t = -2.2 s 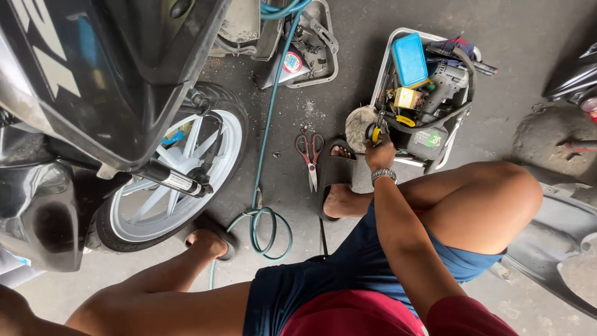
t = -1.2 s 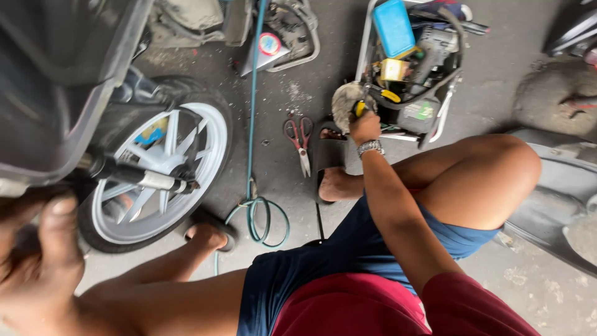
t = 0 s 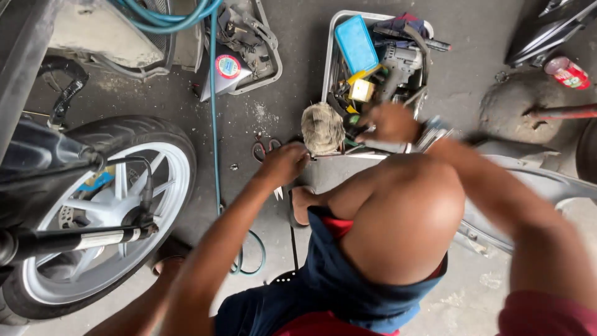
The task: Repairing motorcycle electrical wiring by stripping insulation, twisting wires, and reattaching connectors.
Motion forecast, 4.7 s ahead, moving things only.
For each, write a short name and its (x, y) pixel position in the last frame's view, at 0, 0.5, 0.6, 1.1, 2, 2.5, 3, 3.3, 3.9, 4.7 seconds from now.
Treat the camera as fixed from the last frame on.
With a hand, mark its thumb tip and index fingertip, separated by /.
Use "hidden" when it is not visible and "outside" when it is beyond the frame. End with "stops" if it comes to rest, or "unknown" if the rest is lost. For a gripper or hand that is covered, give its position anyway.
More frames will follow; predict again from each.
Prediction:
left hand: (305, 160)/(302, 162) (322, 157)/(317, 146) (317, 164)/(314, 152) (287, 183)/(283, 178) outside outside outside outside outside outside
right hand: (356, 139)/(358, 131) (355, 121)/(360, 113) (355, 118)/(358, 115) (342, 104)/(339, 107) outside outside outside outside outside outside

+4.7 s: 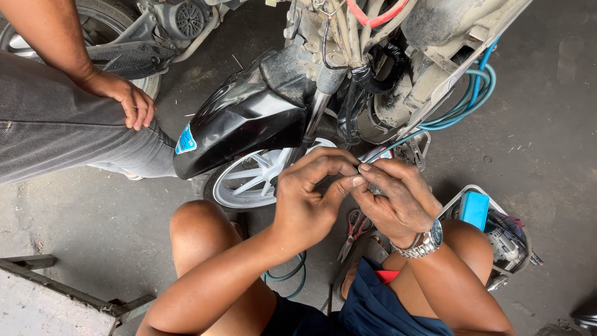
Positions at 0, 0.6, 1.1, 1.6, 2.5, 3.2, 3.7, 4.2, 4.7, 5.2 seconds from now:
small metal sleeve: (359, 167) (368, 163) (361, 169) (366, 155) (302, 86) (311, 73) (318, 64) (335, 66) (332, 52) (330, 59)
left hand: (361, 174)/(358, 173) (362, 172)/(362, 164) (351, 177)/(352, 177) (366, 176)/(357, 153) (295, 93)/(286, 98) (283, 59)/(309, 46) (301, 67)/(297, 57) (317, 71)/(316, 61) (313, 62)/(304, 57) (311, 68)/(308, 58)
right hand: (362, 165)/(364, 165) (370, 161)/(375, 158) (359, 180)/(369, 164) (369, 157)/(376, 150) (333, 118)/(341, 93) (344, 39)/(341, 24) (357, 20)/outside (375, 36)/(363, 4) (361, 34)/outside (361, 36)/outside

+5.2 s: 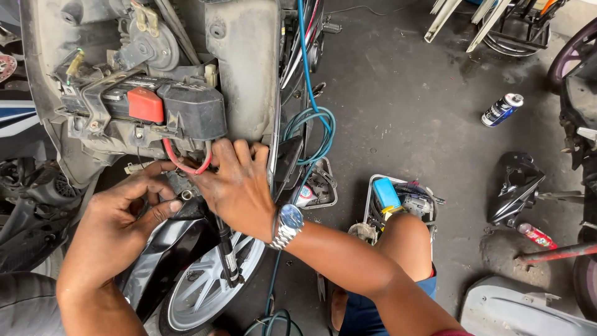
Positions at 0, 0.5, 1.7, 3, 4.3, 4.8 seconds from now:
small metal sleeve: (187, 195) (184, 192) (181, 186) (173, 175) (183, 175) (183, 174)
left hand: (177, 208)/(170, 204) (172, 198)/(168, 197) (164, 184)/(161, 182) (156, 174)/(164, 169) (160, 171)/(169, 165) (165, 173)/(166, 164)
right hand: (196, 175)/(177, 162) (208, 202)/(203, 182) (185, 193)/(189, 172) (182, 181)/(186, 173) (190, 183)/(187, 172) (187, 184)/(189, 170)

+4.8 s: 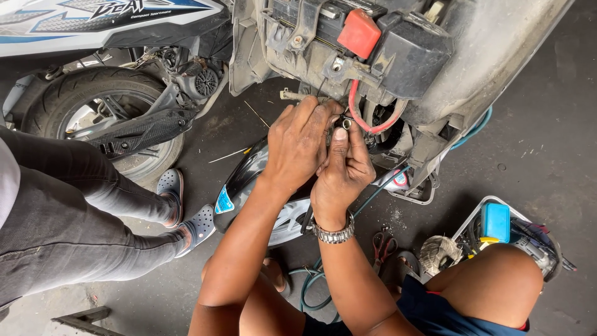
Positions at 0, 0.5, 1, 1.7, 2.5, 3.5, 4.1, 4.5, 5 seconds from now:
small metal sleeve: (346, 123) (347, 120) (341, 120) (340, 115) (337, 110) (340, 118) (347, 126) (346, 128) (345, 122)
left hand: (337, 116)/(340, 107) (335, 117)/(336, 112) (329, 117)/(334, 111) (335, 123)/(337, 126) (338, 112)/(333, 101) (350, 122)/(350, 108) (332, 114)/(340, 112) (333, 119)/(342, 111) (327, 116)/(336, 110)
right hand: (341, 133)/(348, 119) (346, 124)/(355, 118) (342, 123)/(345, 119) (350, 122)/(342, 118) (353, 116)/(341, 121) (350, 130)/(341, 126) (340, 131)/(345, 117) (339, 135)/(347, 120) (344, 130)/(355, 123)

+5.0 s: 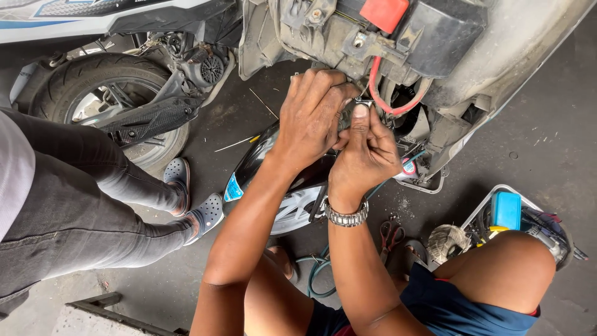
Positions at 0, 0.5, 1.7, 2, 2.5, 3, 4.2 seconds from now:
small metal sleeve: (363, 103) (363, 90) (356, 85) (357, 88) (360, 92) hidden hidden
left hand: (346, 95)/(355, 90) (352, 102)/(357, 90) (362, 118)/(365, 100) (365, 90)/(361, 86) (364, 102)/(354, 89) (375, 100)/(364, 90) (381, 114)/(369, 98)
right hand: (360, 111)/(372, 104) (363, 106)/(365, 98) (356, 94)/(348, 96) (360, 94)/(351, 93) (364, 97)/(351, 118) (375, 109)/(368, 135) (386, 131)/(374, 105)

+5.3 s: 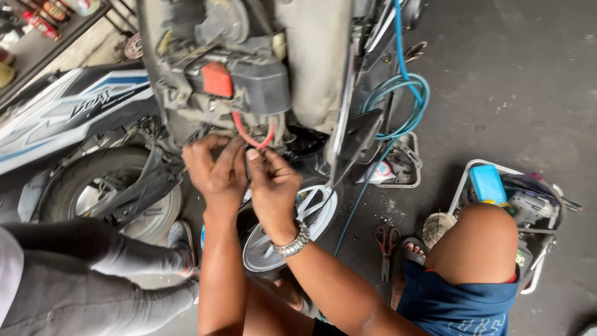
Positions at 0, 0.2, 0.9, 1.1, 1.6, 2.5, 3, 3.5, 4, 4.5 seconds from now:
left hand: (240, 141)/(242, 143) (235, 139)/(238, 139) (239, 145)/(235, 142) (239, 144)/(234, 141) (242, 144)/(235, 143) (245, 141)/(240, 148) (252, 163)/(246, 145) (244, 137)/(232, 136) (240, 141)/(231, 137) (243, 142)/(234, 135)
right hand: (252, 152)/(249, 148) (251, 152)/(250, 146) (253, 156)/(258, 146) (253, 152)/(257, 145) (251, 143)/(246, 145) (245, 148)/(247, 142) (247, 143)/(243, 148) (250, 142)/(245, 141) (253, 144)/(246, 152) (254, 146)/(252, 162)

